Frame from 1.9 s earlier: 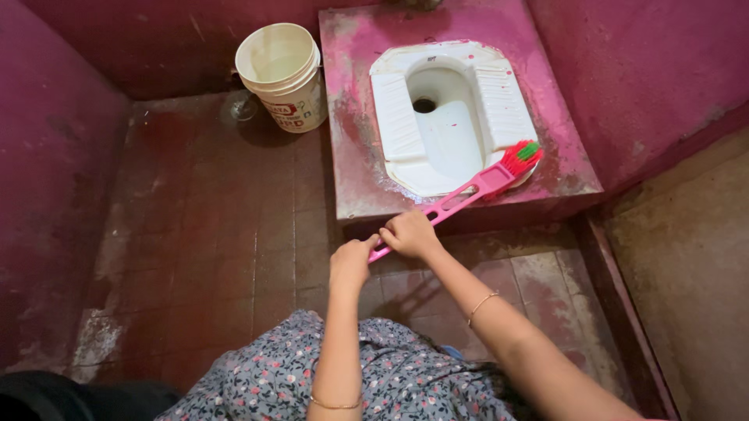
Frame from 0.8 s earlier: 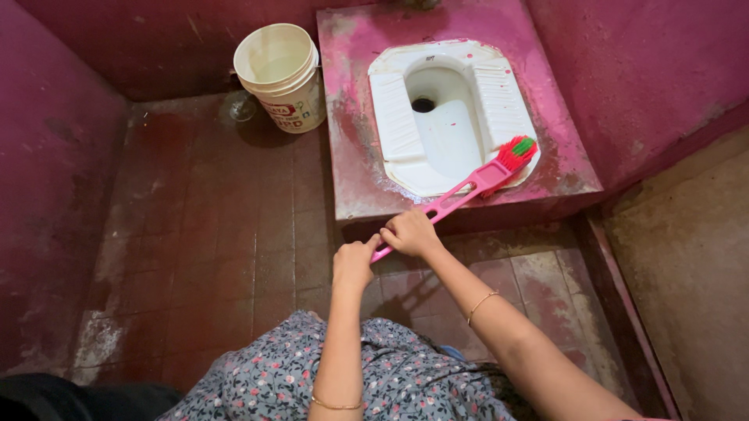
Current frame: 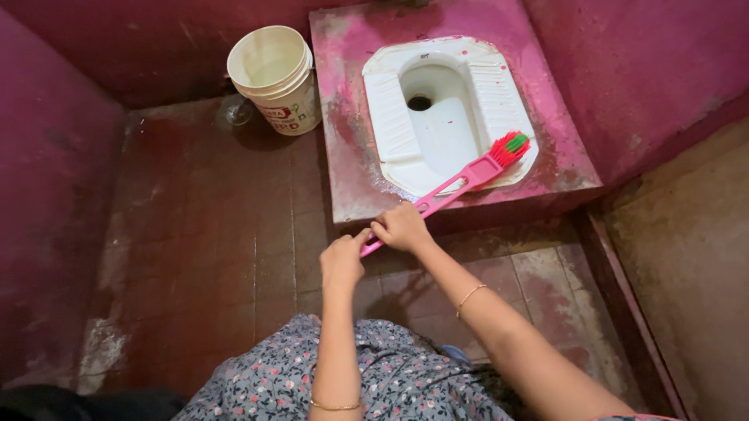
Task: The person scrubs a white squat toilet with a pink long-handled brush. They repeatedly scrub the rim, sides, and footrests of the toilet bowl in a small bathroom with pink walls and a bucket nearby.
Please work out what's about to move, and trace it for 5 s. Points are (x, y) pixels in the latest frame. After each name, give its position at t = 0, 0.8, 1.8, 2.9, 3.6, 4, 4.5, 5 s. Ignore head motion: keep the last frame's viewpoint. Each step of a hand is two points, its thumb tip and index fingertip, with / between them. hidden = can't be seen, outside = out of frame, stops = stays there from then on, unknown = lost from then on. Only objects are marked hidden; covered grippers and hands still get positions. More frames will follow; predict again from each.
pink long-handled toilet brush: (452, 188) (456, 186) (437, 195) (433, 195) (453, 203) (463, 199) (471, 196) (459, 182)
left hand: (353, 258)/(368, 231) (354, 252)/(371, 224) (336, 263)/(352, 235) (331, 267)/(350, 240) (347, 260)/(367, 233) (356, 257)/(375, 236) (365, 255)/(382, 230) (357, 259)/(374, 230)
right hand: (374, 227)/(383, 229) (376, 221)/(386, 225) (356, 232)/(366, 233) (352, 235)/(363, 238) (371, 232)/(381, 236) (380, 233)/(391, 235) (388, 225)/(398, 228) (378, 229)/(390, 231)

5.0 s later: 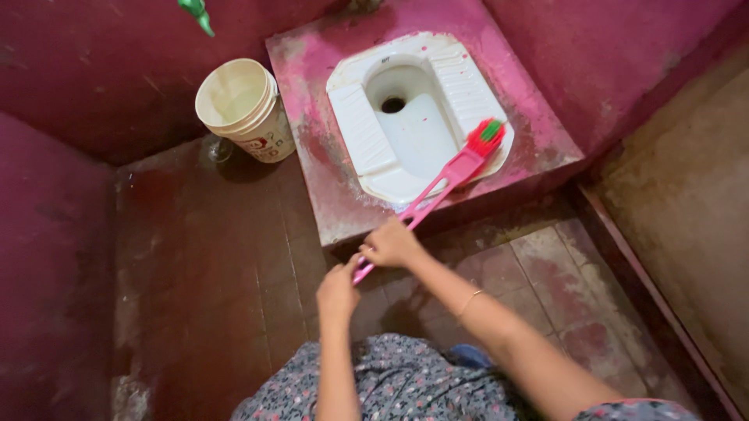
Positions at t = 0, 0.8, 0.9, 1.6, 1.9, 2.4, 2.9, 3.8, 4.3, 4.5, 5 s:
pink long-handled toilet brush: (435, 191) (404, 198) (416, 194) (409, 196) (419, 196) (451, 179) (432, 190) (440, 192) stops
left hand: (348, 285)/(359, 253) (311, 288)/(321, 256) (329, 286)/(340, 253) (313, 272)/(321, 246) (330, 276)/(336, 247) (365, 240)/(371, 217) (350, 262)/(355, 238) (366, 268)/(372, 239) stops
right hand: (363, 251)/(377, 250) (327, 252)/(341, 253) (343, 249)/(355, 249) (332, 239)/(345, 240) (344, 240)/(358, 242) (374, 213)/(384, 220) (360, 234)/(372, 236) (375, 240)/(384, 239) stops

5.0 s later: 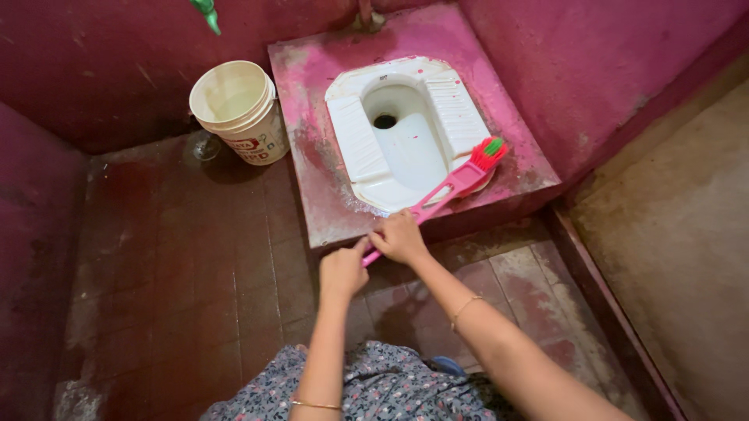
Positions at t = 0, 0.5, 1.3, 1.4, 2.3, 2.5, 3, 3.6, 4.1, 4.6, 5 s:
pink long-handled toilet brush: (437, 196) (432, 196) (425, 198) (439, 196) (453, 198) (443, 201) (434, 209) (438, 205) (443, 202) (466, 204) (496, 224)
left hand: (358, 266)/(367, 238) (354, 268)/(363, 243) (346, 271)/(355, 243) (365, 271)/(373, 243) (378, 276)/(388, 246) (361, 273)/(374, 243) (346, 278)/(359, 249) (354, 280)/(364, 252) (378, 277)/(377, 260) (435, 293)/(431, 272) (468, 340)/(459, 289)
right hand: (370, 237)/(379, 237) (366, 239)/(376, 240) (360, 240)/(369, 241) (375, 241)/(385, 242) (388, 245)/(398, 246) (376, 241)/(385, 243) (362, 246)/(372, 248) (368, 249)/(378, 251) (382, 248)/(385, 244) (427, 258)/(441, 246) (479, 281)/(477, 281)

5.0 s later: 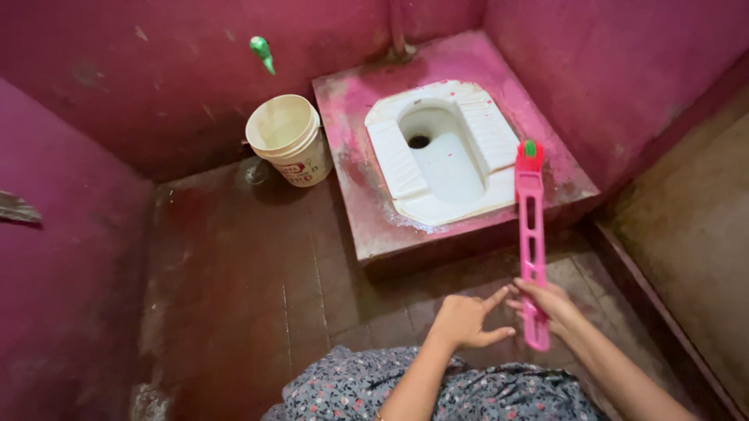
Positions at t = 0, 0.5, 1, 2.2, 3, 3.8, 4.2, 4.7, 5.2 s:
pink long-handled toilet brush: (531, 228) (561, 209) (543, 166) (508, 132) (530, 137) (492, 174) (418, 190) (416, 181) (413, 185)
left hand: (510, 333)/(499, 287) (515, 297)/(511, 259) (550, 264)/(576, 219) (518, 249)/(525, 203) (524, 244)/(544, 198) (499, 264)/(503, 225) (444, 259)/(441, 230) (439, 250)/(426, 224) (446, 257)/(439, 233)
right hand: (518, 282)/(515, 283) (609, 306)/(623, 285) (557, 234)/(575, 229) (518, 184)/(534, 177) (532, 186)/(552, 177) (517, 252)/(517, 230) (451, 258)/(460, 230) (443, 243)/(453, 219) (439, 253)/(448, 222)

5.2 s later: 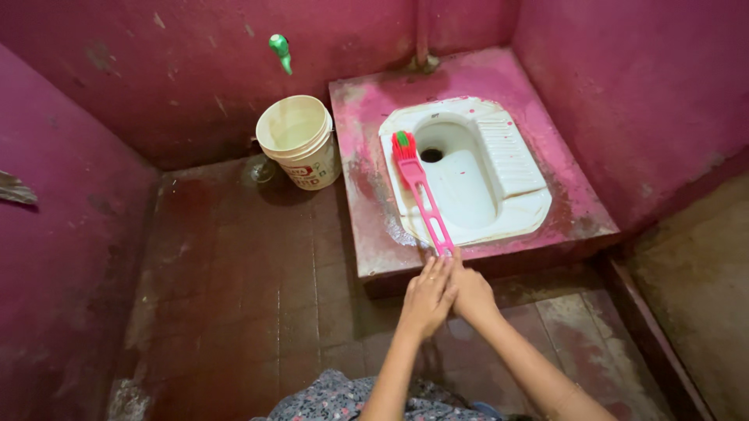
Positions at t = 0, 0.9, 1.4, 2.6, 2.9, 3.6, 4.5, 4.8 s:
pink long-handled toilet brush: (427, 203) (415, 203) (437, 226) (402, 194) (400, 191) (450, 221) (445, 232) (444, 232)
left hand: (457, 288)/(451, 260) (440, 272)/(439, 252) (491, 305)/(472, 295) (440, 274)/(424, 246) (440, 274)/(425, 243) (494, 325)/(491, 282) (487, 321)/(480, 301) (486, 317)/(479, 301)
right hand: (449, 279)/(461, 246) (442, 279)/(452, 250) (475, 323)/(480, 299) (428, 253)/(437, 226) (427, 252)/(435, 228) (485, 302)/(492, 271) (481, 313)/(489, 283) (481, 315)/(490, 284)

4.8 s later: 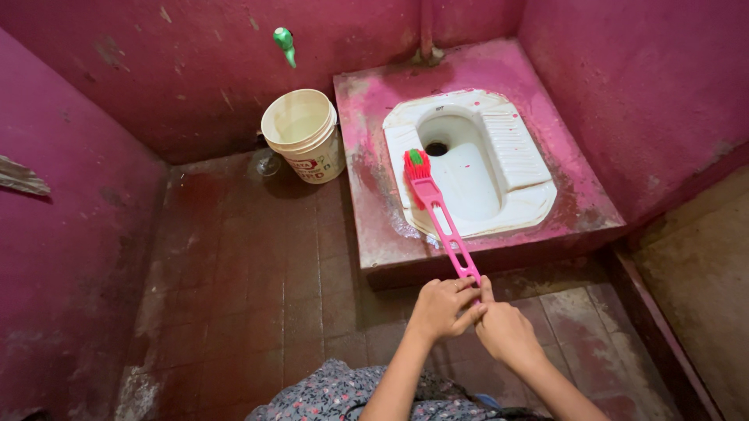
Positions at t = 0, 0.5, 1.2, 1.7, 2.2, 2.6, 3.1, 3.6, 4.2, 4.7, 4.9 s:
pink long-handled toilet brush: (444, 225) (435, 204) (441, 212) (443, 210) (447, 202) (451, 222) (448, 218) (442, 202) (442, 199) (445, 224) (448, 205)
left hand: (484, 309)/(478, 294) (463, 285)/(461, 265) (473, 293)/(468, 277) (471, 293)/(468, 272) (475, 289)/(466, 263) (493, 309)/(484, 290) (489, 304)/(478, 286) (470, 284)/(461, 260) (471, 287)/(462, 257) (493, 312)/(477, 290) (480, 294)/(471, 264)
right hand: (480, 308)/(489, 277) (462, 285)/(475, 253) (468, 297)/(480, 263) (467, 294)/(480, 258) (466, 280)/(480, 251) (486, 313)/(496, 275) (477, 298)/(488, 265) (463, 276)/(476, 248) (461, 270)/(474, 248) (477, 308)/(488, 277) (472, 279)/(487, 253)

